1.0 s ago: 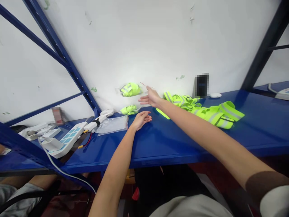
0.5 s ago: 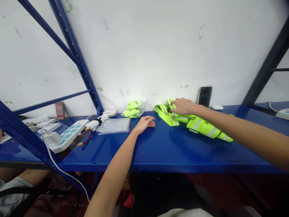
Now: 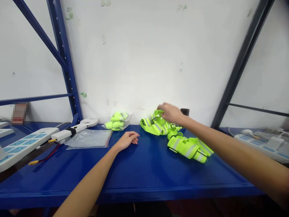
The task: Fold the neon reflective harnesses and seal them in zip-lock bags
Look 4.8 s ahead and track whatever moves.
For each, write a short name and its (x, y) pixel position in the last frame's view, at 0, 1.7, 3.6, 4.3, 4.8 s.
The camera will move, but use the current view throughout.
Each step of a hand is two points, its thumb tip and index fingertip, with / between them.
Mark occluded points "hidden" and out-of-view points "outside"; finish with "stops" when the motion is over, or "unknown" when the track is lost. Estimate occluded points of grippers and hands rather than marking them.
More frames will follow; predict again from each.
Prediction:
neon reflective harness with black buckle: (154, 124) (133, 157) (161, 151) (140, 165) (137, 164)
left hand: (139, 135)/(139, 137) (124, 118)/(139, 124) (150, 125)/(147, 91) (146, 155)/(143, 152) (139, 158)/(138, 132)
right hand: (163, 113)/(158, 110) (142, 144)/(142, 141) (119, 67)/(122, 78) (152, 121)/(142, 107) (158, 122)/(156, 109)

